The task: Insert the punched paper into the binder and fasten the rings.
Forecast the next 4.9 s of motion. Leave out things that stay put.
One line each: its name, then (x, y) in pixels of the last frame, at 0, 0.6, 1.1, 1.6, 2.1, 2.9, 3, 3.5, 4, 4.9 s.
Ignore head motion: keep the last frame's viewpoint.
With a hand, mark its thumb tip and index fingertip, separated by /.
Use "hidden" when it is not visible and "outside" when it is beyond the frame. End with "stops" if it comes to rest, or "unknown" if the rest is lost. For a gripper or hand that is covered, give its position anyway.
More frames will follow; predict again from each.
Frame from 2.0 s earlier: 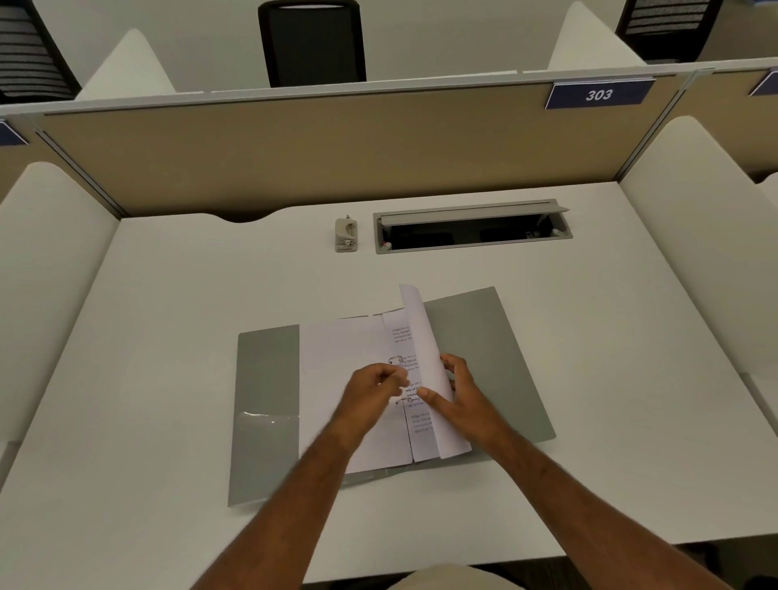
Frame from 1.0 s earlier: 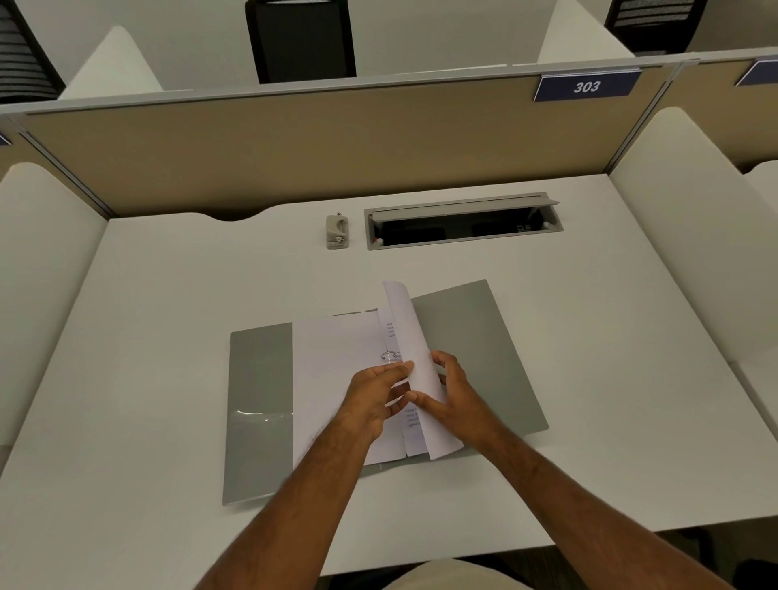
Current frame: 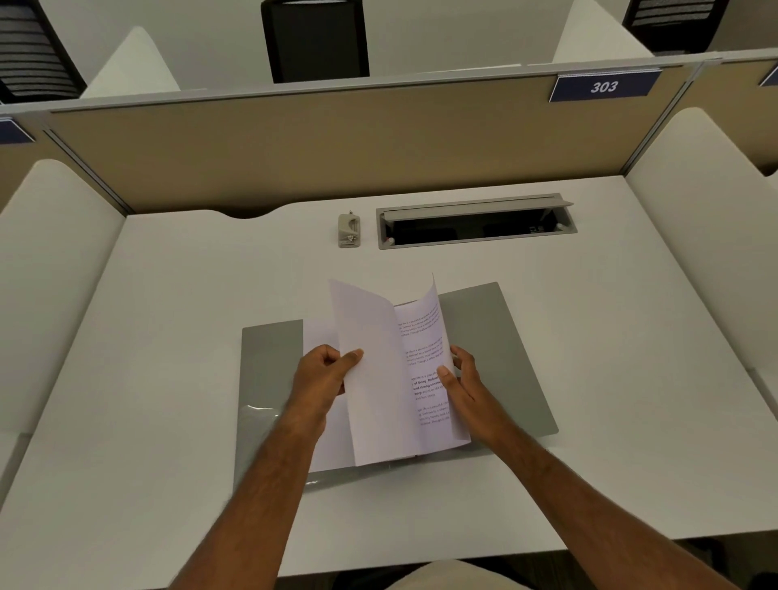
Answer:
left hand: (356, 352)/(340, 368) (315, 380)/(305, 397) (359, 368)/(355, 376) (437, 368)/(437, 371) (436, 370)/(433, 372) (430, 364)/(414, 374) (423, 361)/(406, 372) (357, 353)/(339, 371) (319, 379)/(309, 398) (417, 364)/(417, 381)
right hand: (440, 368)/(447, 348) (442, 370)/(448, 350) (439, 374)/(446, 350) (428, 386)/(444, 352) (423, 391)/(442, 353) (427, 385)/(446, 353) (429, 383)/(448, 353) (432, 383)/(449, 353) (431, 384)/(447, 354) (417, 403)/(438, 365)

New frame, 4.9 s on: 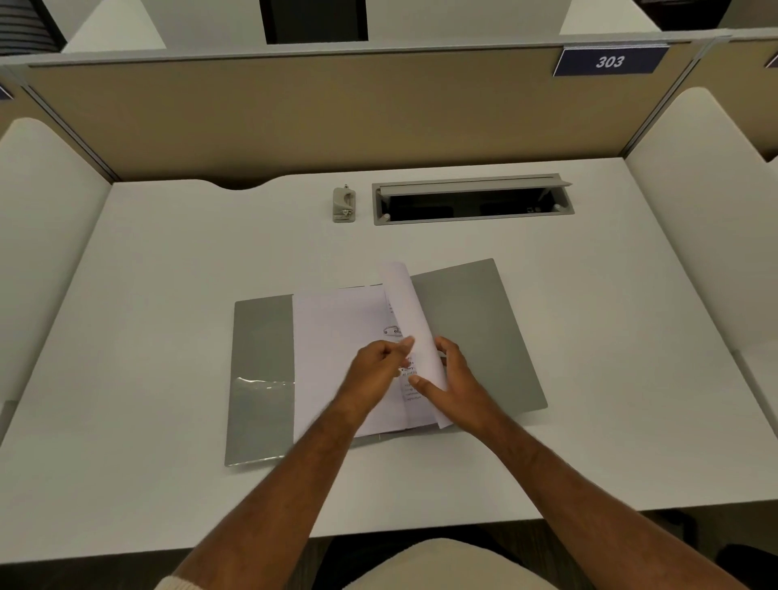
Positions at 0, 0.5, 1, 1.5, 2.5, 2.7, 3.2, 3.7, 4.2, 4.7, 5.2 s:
stack of punched printed paper: (377, 355) (376, 353) (354, 357) (344, 364) (350, 363) (353, 362) (365, 355) (387, 346) (416, 345) (425, 348) (445, 347)
left hand: (410, 337)/(409, 356) (404, 334)/(394, 344) (332, 343)/(326, 354) (306, 369)/(300, 380) (327, 369)/(300, 368) (338, 364)/(305, 363) (365, 350)/(352, 348) (394, 339)/(380, 334) (426, 349)/(412, 332) (430, 354)/(410, 334) (416, 353)/(407, 343)
right hand: (409, 377)/(431, 340) (414, 380)/(436, 345) (408, 386)/(427, 351) (381, 392)/(398, 352) (382, 384)/(396, 344) (384, 383)/(398, 344) (392, 375)/(395, 350) (406, 357)/(404, 346) (427, 335)/(416, 336) (440, 330)/(434, 333) (491, 324)/(474, 338)

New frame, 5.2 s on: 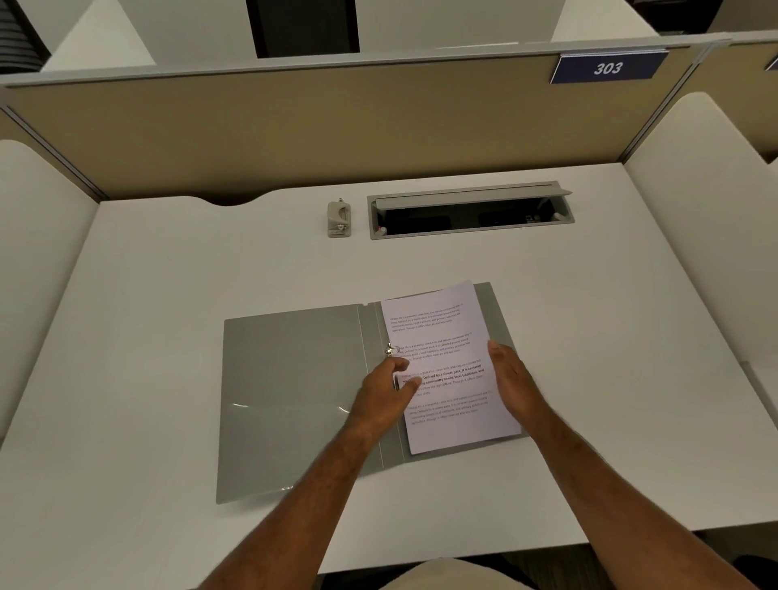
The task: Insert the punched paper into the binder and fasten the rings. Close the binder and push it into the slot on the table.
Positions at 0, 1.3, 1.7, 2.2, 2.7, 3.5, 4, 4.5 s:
grey ring binder: (377, 384) (380, 387) (381, 392) (431, 389) (462, 372) (459, 372) (456, 321) (453, 289)
left hand: (417, 377)/(408, 366) (255, 387)/(223, 392) (234, 360)/(236, 371) (362, 338)/(372, 324) (420, 385)/(395, 363) (407, 386)/(384, 388) (403, 336)/(386, 339) (404, 307)/(390, 314)
right hand: (494, 345)/(477, 359) (503, 375)/(523, 372) (505, 377)/(523, 372) (524, 362)/(523, 368) (530, 374)/(512, 380) (507, 397)/(516, 374) (503, 352)/(511, 333) (499, 317)/(504, 302)

